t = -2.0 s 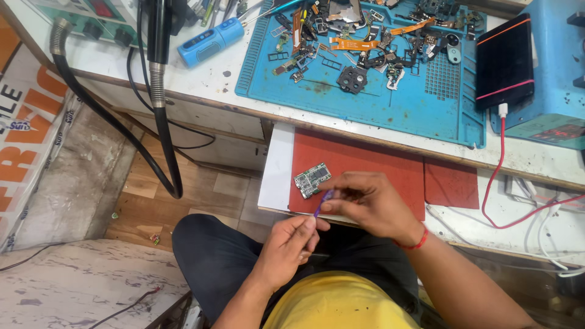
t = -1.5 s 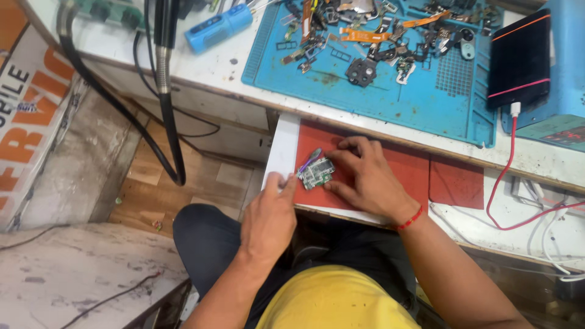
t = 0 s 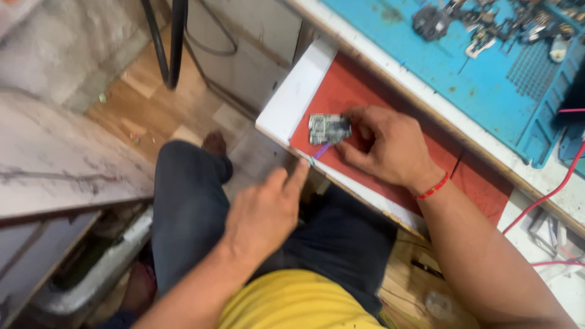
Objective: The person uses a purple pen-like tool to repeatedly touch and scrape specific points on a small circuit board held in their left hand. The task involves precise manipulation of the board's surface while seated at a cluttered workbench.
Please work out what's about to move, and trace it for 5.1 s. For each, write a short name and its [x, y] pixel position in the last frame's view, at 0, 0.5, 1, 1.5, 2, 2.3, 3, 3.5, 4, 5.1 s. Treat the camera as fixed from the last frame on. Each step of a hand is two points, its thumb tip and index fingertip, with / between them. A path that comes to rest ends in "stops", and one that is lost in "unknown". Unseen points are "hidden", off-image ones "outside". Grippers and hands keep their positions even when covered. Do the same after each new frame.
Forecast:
purple toothbrush: [318, 154] [324, 157] [321, 155] [317, 152] [309, 156] [296, 138] [298, 141] [304, 155] [315, 165] [292, 148]
small green circuit board: [329, 129] [328, 128] [324, 130] [330, 131] [328, 136] [329, 136] [328, 135] [330, 138] [331, 140] [331, 147]
left hand: [286, 191]/[300, 162] [294, 190]/[306, 162] [298, 190]/[306, 162] [288, 187]/[303, 159] [287, 185]/[298, 163] [280, 176]/[287, 152] [279, 178]/[286, 154] [280, 190]/[292, 161] [288, 195]/[301, 168] [271, 185]/[279, 160]
right hand: [343, 150]/[347, 120] [353, 142]/[345, 115] [347, 140]/[342, 121] [353, 142]/[352, 121] [351, 148]/[349, 125] [352, 146]/[350, 125] [351, 143]/[349, 122] [338, 159]/[343, 125] [339, 159]/[345, 126] [344, 163]/[345, 131]

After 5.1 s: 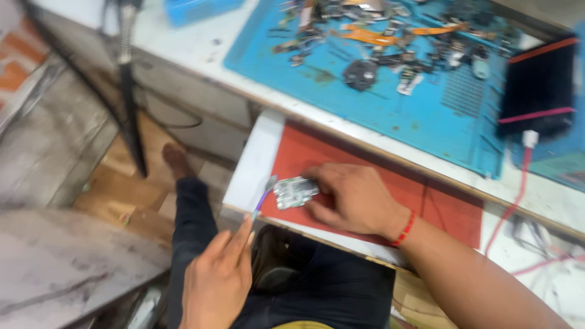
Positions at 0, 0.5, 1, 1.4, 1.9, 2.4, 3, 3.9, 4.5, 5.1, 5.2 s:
purple toothbrush: [261, 201] [274, 227] [283, 219] [292, 212] [280, 209] [273, 209] [273, 223] [271, 204] [258, 203] [282, 211] [293, 213]
small green circuit board: [295, 192] [290, 201] [300, 195] [301, 190] [291, 185] [282, 190] [287, 198] [284, 187] [285, 193] [319, 195] [325, 191]
left hand: [249, 242]/[251, 216] [291, 230]/[295, 208] unknown
right hand: [311, 204]/[304, 174] [306, 218]/[301, 192] [316, 214]/[309, 188] [314, 208]/[310, 178] [307, 200]/[306, 170] [307, 194]/[304, 174] [303, 207]/[294, 179] [301, 202]/[298, 174] [301, 210]/[300, 182] [323, 211]/[337, 191] [330, 211]/[344, 190]

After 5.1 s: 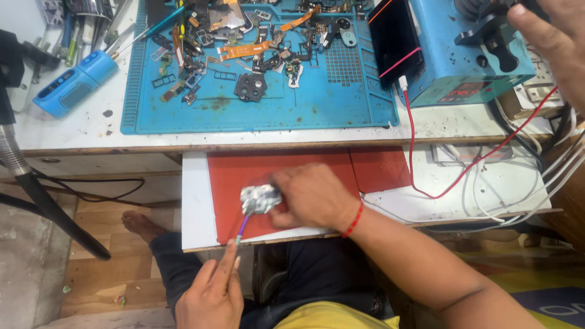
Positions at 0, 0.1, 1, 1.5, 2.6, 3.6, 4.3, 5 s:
purple toothbrush: [242, 227] [251, 223] [250, 191] [242, 195] [255, 210] [258, 228] [264, 193] [266, 189]
small green circuit board: [261, 198] [264, 192] [256, 175] [259, 178] [251, 189] [242, 188] [255, 185] [257, 186]
left hand: [238, 265]/[236, 240] [241, 261]/[238, 237] [237, 231]/[238, 201] [233, 231]/[236, 204] [226, 244]/[238, 214] [249, 241]/[269, 240] [255, 204]/[241, 181] [256, 206]/[233, 184]
right hand: [272, 209]/[276, 185] [278, 206]/[281, 181] [277, 185]/[272, 164] [278, 188]/[275, 169] [273, 192]/[269, 173] [261, 235]/[254, 222] [287, 212]/[264, 183] [290, 210]/[272, 182]

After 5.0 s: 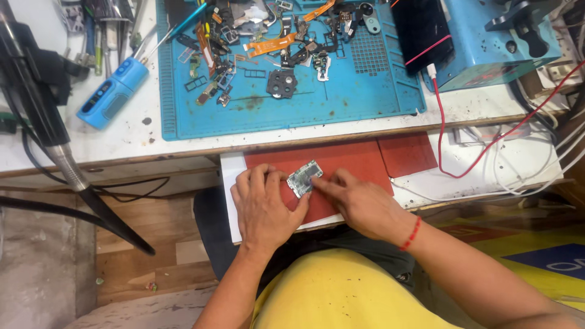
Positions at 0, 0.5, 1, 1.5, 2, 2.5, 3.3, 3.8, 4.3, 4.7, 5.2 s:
purple toothbrush: [312, 181] [349, 213] [336, 200] [345, 196] [341, 177] [325, 200] [335, 182] [328, 192] [324, 203] [317, 189] [337, 173]
small green circuit board: [304, 178] [311, 187] [316, 182] [317, 183] [313, 181] [316, 179] [314, 188] [314, 176] [315, 183] stops
left hand: [305, 198]/[282, 178] [314, 204]/[291, 185] [325, 202]/[315, 172] [315, 202]/[313, 184] [317, 200]/[294, 178] [313, 200]/[296, 180] [317, 200]/[292, 185] [318, 201]/[292, 182] [313, 203]/[295, 181] [315, 204]/[292, 177] [313, 204]/[293, 183]
right hand: [338, 199]/[317, 174] [360, 223]/[368, 217] [351, 211]/[342, 192] [373, 220]/[350, 200] [370, 206]/[350, 187] [363, 217]/[339, 195] [365, 212]/[345, 187] [361, 221]/[338, 195] [366, 225]/[339, 192] [360, 220]/[329, 190] [367, 213]/[342, 185]

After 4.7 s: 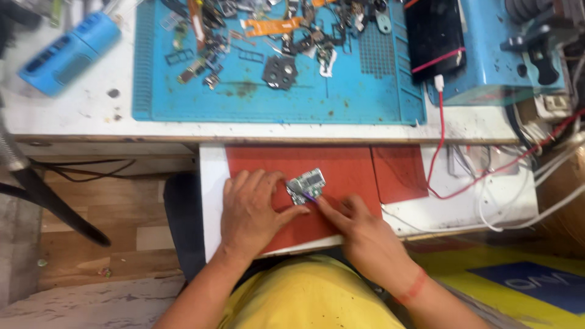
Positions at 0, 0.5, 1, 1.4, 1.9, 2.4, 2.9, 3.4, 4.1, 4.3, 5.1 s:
purple toothbrush: [307, 196] [331, 179] [317, 193] [328, 178] [324, 190] [299, 195] [316, 203] [310, 202] [310, 203] [314, 205] [325, 181]
small green circuit board: [306, 186] [305, 189] [303, 185] [306, 188] [306, 186] [307, 185] [310, 184] [311, 183] [310, 182] [312, 187] [319, 180]
left hand: [304, 213]/[282, 180] [302, 212]/[282, 188] [303, 210]/[281, 190] [306, 209]/[283, 185] [306, 210]/[284, 181] [306, 212]/[285, 174] [305, 206]/[287, 181] [306, 204]/[287, 178] [307, 205]/[287, 181] [303, 210]/[287, 187] [315, 202]/[296, 184]
right hand: [350, 234]/[320, 198] [357, 226]/[334, 193] [348, 224]/[328, 195] [354, 224]/[333, 191] [355, 223]/[335, 194] [342, 225]/[315, 197] [356, 232]/[333, 195] [352, 223]/[326, 191] [345, 227]/[320, 197] [358, 225]/[332, 196] [357, 219]/[334, 185]

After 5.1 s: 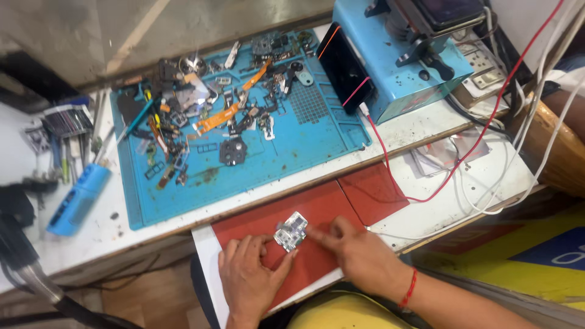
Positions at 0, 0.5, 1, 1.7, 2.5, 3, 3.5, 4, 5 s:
purple toothbrush: [300, 229] [301, 225] [300, 221] [297, 215] [291, 244] [289, 246] [295, 242] [290, 240] [279, 239]
left hand: [293, 253]/[271, 242] [292, 253]/[270, 242] [290, 253]/[269, 242] [284, 254]/[263, 236] [284, 254]/[261, 237] [282, 255]/[262, 236] [281, 255]/[263, 238] [281, 256]/[262, 238] [281, 255]/[259, 232]
right hand: [341, 256]/[309, 230] [343, 257]/[307, 228] [343, 251]/[310, 227] [338, 250]/[306, 223] [338, 254]/[303, 231] [336, 253]/[300, 233] [334, 259]/[305, 236] [330, 255]/[301, 234] [323, 260]/[293, 237]

